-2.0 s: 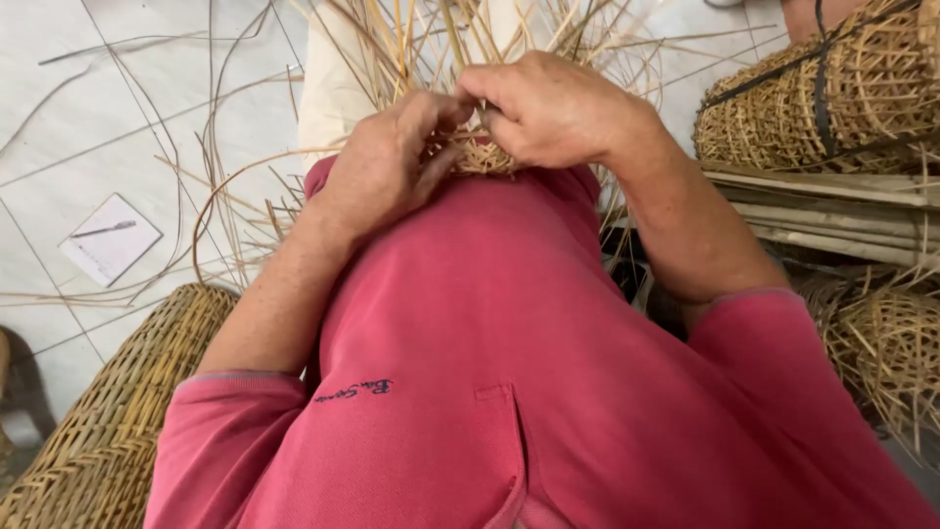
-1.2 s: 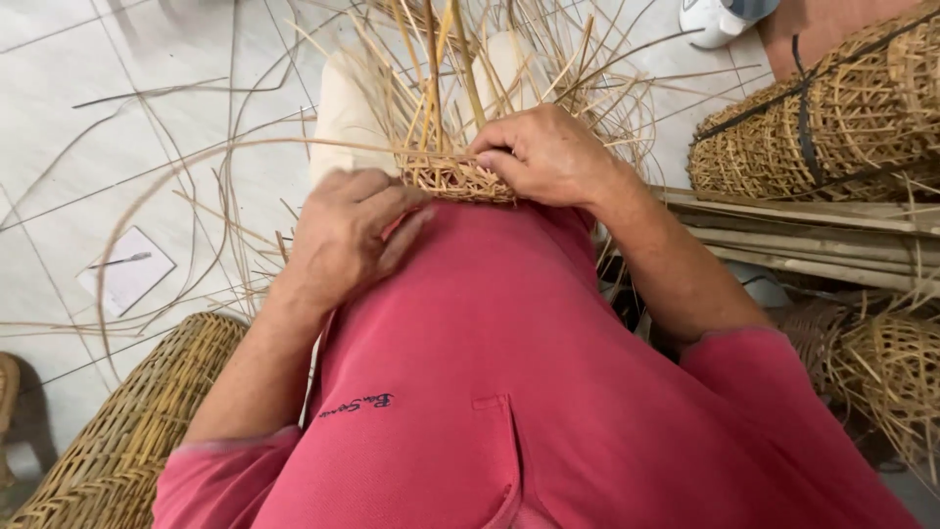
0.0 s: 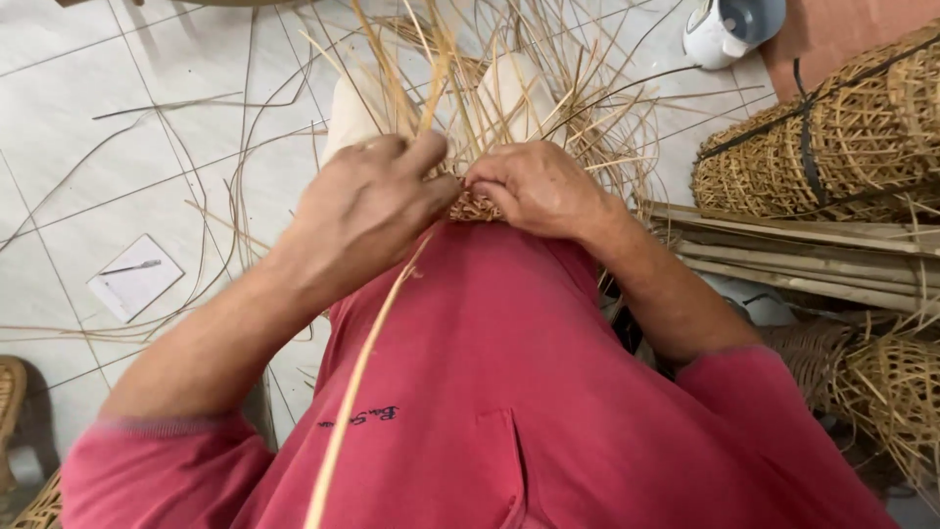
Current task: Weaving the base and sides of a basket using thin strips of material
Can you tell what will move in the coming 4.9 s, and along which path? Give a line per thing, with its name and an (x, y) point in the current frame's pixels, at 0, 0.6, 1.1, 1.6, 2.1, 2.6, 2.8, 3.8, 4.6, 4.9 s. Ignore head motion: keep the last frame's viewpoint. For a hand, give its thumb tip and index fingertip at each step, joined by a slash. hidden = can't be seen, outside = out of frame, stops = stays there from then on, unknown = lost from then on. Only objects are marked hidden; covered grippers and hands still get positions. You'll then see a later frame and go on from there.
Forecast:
small unfinished woven basket: (473, 200) (457, 194) (461, 195) (465, 193) (474, 193) (464, 194) (457, 192) (446, 198) (436, 197) (453, 199)
long thin weaving strip: (367, 345) (263, 330) (189, 213) (192, 184) (241, 174) (257, 208) (254, 207) (259, 209) (251, 152) (281, 296)
left hand: (433, 198)/(433, 201) (426, 258)/(432, 247) (423, 74)/(414, 95) (412, 111)/(412, 133) (456, 184)/(452, 150) (444, 190)/(424, 180) (438, 187)/(416, 180) (439, 204)/(424, 181) (383, 207)/(371, 166) (456, 166)/(455, 155)
right hand: (477, 187)/(479, 195) (481, 178)/(475, 186) (488, 188)/(486, 197) (489, 185)/(505, 200) (483, 170)/(493, 180) (497, 171)/(472, 177) (506, 154)/(464, 126) (466, 182)/(461, 187) (463, 180)/(469, 192) (464, 183)/(468, 195)

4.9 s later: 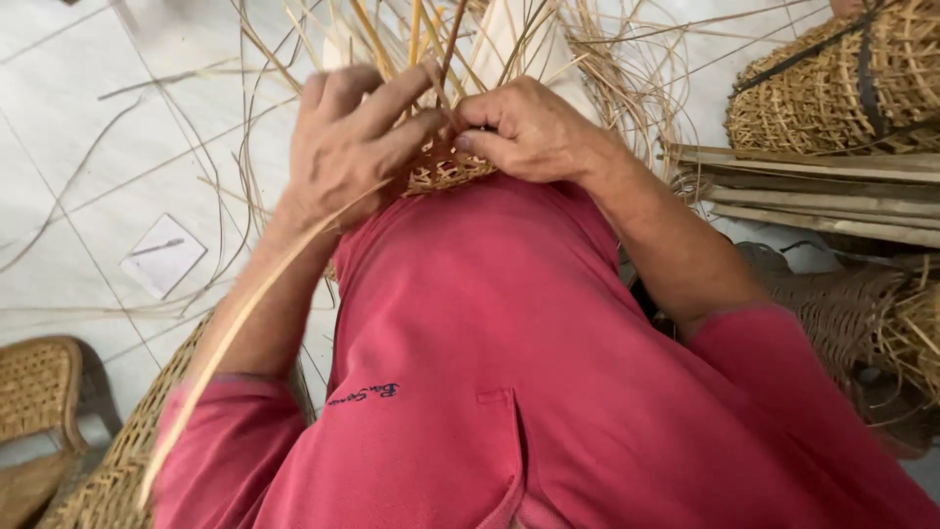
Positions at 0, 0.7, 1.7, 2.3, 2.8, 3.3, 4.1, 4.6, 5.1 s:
small unfinished woven basket: (445, 162) (437, 171) (424, 158) (448, 160) (460, 159) (467, 160) (465, 161) (457, 164) (457, 168)
long thin weaving strip: (272, 279) (221, 315) (292, 174) (215, 212) (268, 189) (261, 167) (240, 164) (228, 175) (265, 207)
left hand: (440, 126)/(440, 112) (426, 132)/(393, 115) (346, 272)/(367, 243) (427, 167)/(425, 148) (437, 150)/(427, 147) (457, 130)/(450, 129) (446, 154)/(440, 137) (440, 146)/(441, 133) (445, 141)/(415, 159)
right hand: (456, 143)/(462, 156) (453, 145)/(467, 164) (456, 138)/(466, 152) (466, 141)/(471, 155) (465, 134)/(472, 146) (474, 129)/(476, 143) (471, 146)/(468, 146) (462, 159)/(471, 153) (457, 155)/(465, 151)

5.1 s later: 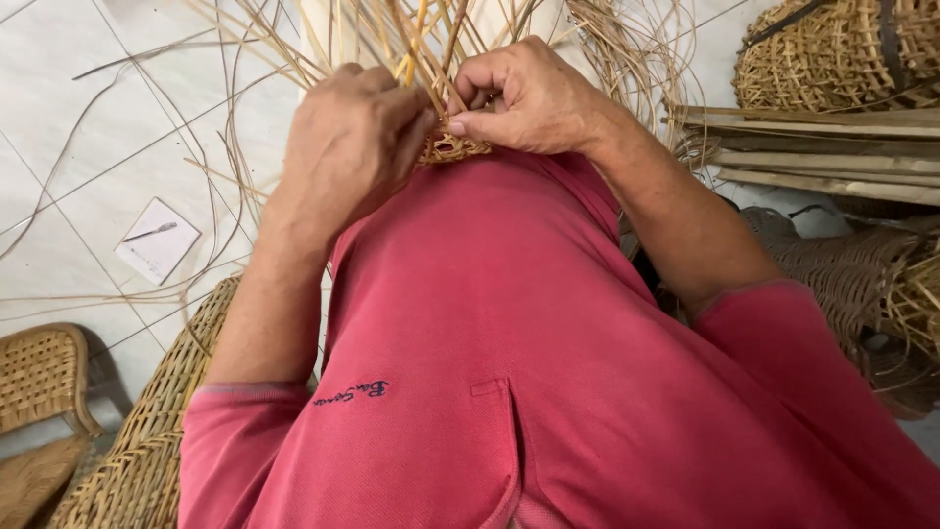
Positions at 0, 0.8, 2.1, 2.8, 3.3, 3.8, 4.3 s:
small unfinished woven basket: (448, 141) (449, 144) (456, 128) (442, 138) (449, 143) (451, 122) (449, 128)
long thin weaving strip: (242, 191) (232, 152) (236, 165) (244, 144) (150, 137) (169, 105) (181, 116)
left hand: (434, 111)/(402, 133) (450, 104)/(467, 52) (433, 117)/(421, 107) (414, 84)/(411, 100) (438, 105)/(440, 95) (412, 79)/(430, 62) (429, 84)/(423, 70)
right hand: (447, 127)/(457, 123) (451, 130)/(474, 129) (489, 93)/(466, 97) (452, 129)/(459, 126) (454, 128)/(460, 123) (478, 84)/(456, 90) (463, 99)/(455, 105)

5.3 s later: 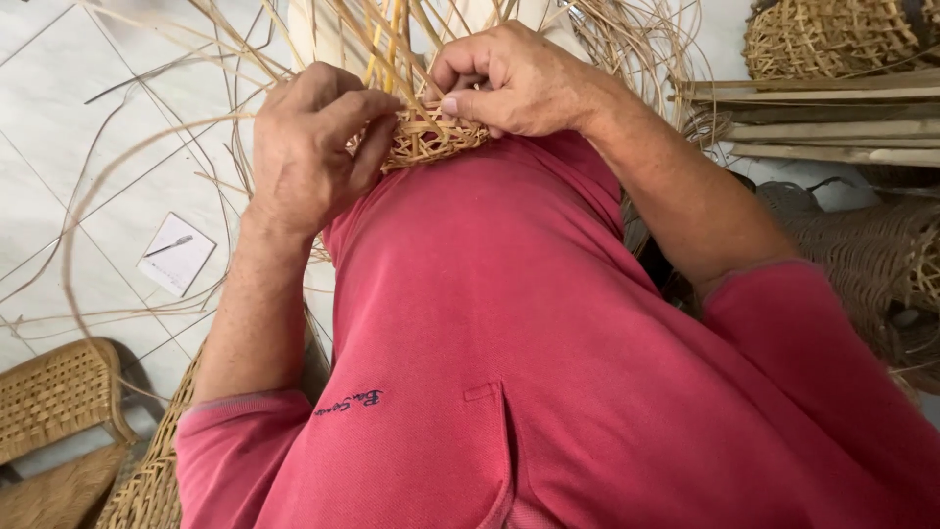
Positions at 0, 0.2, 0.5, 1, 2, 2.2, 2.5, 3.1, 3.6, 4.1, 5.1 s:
small unfinished woven basket: (429, 132) (422, 130) (407, 127) (412, 129) (396, 135) (397, 134) (407, 137) (406, 140) (408, 137) (403, 141) (369, 152)
long thin weaving strip: (139, 147) (188, 160) (160, 167) (194, 162) (144, 151) (117, 140) (174, 59) (159, 187) (294, 31) (180, 67) (173, 131)
left hand: (396, 112)/(393, 102) (385, 118)/(385, 102) (349, 112)/(336, 101) (371, 132)/(358, 113) (359, 146)/(361, 131) (363, 138)/(353, 110) (386, 113)/(374, 39) (392, 109)/(390, 112) (391, 113)/(378, 78) (394, 75)/(360, 127) (354, 15)/(322, 81)
right hand: (442, 107)/(442, 111) (446, 96)/(440, 107) (478, 87)/(417, 78) (490, 71)/(461, 51) (412, 116)/(420, 113) (405, 127)/(422, 115) (409, 128)/(428, 116) (418, 124)/(435, 119) (402, 134)/(438, 113) (411, 127)/(431, 125) (417, 143)/(399, 158)

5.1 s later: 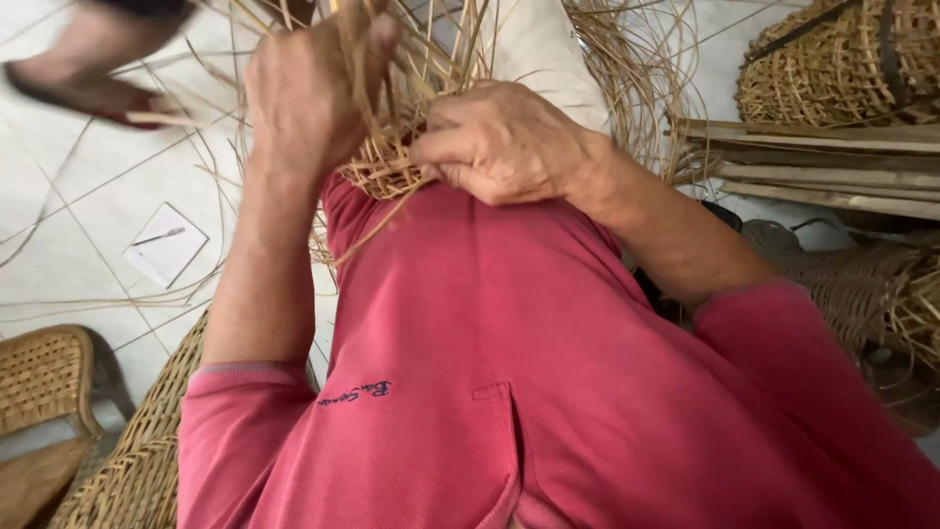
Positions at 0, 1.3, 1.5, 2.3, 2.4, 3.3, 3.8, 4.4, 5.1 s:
small unfinished woven basket: (391, 156) (447, 127) (450, 133) (469, 135) (467, 137) (460, 128) (474, 135) stops
long thin weaving strip: (206, 121) (292, 55) (300, 55) (248, 134) (252, 133) (171, 131) (249, 142) (266, 152) (230, 134)
left hand: (392, 27)/(352, 85) (148, 64)/(93, 90) unknown
right hand: (437, 151)/(418, 164) (475, 85)/(486, 107) (472, 78)/(493, 104) (503, 92)/(485, 74) (497, 107)/(482, 85) (537, 92)/(486, 57) (536, 113)/(482, 61) (521, 97)/(488, 70) (503, 124)/(478, 80)

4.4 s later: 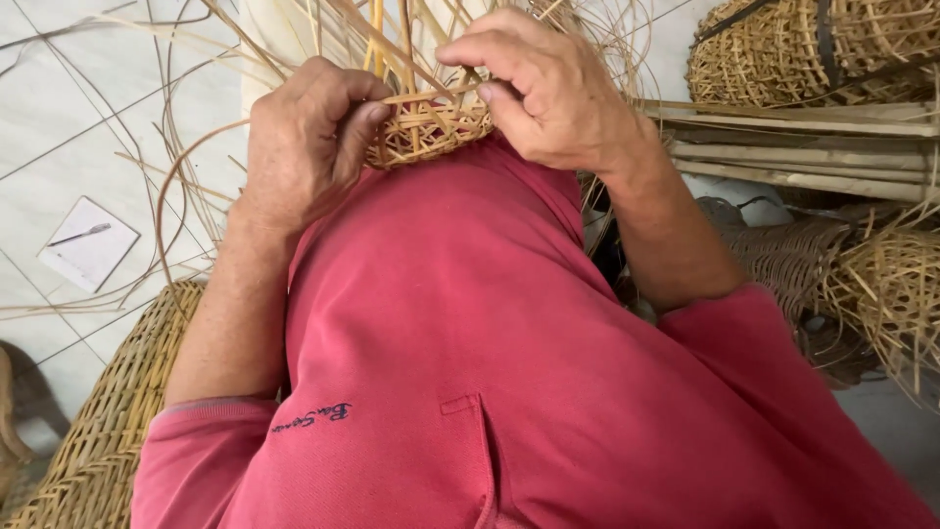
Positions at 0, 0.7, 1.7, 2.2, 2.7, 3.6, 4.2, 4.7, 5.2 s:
small unfinished woven basket: (429, 125) (434, 125) (436, 135) (438, 137) (450, 131) (454, 129) (447, 135) (441, 129) (439, 132)
long thin weaving strip: (191, 147) (144, 126) (163, 120) (195, 115) (175, 110) (203, 109) (180, 119) (101, 59) (205, 205)
left hand: (384, 101)/(380, 99) (402, 98)/(411, 65) (421, 97)/(437, 88) (435, 101)/(441, 88) (426, 108)/(449, 92) (436, 111)/(444, 98) (429, 111)/(444, 101) (392, 132)/(384, 121) (414, 70)/(403, 79)
right hand: (482, 83)/(445, 53) (463, 112)/(435, 64) (431, 99)/(436, 75) (464, 70)/(438, 44) (462, 73)/(458, 83) (464, 52)/(472, 74) (456, 93)/(457, 88) (454, 103)/(453, 111) (449, 103)/(449, 110)

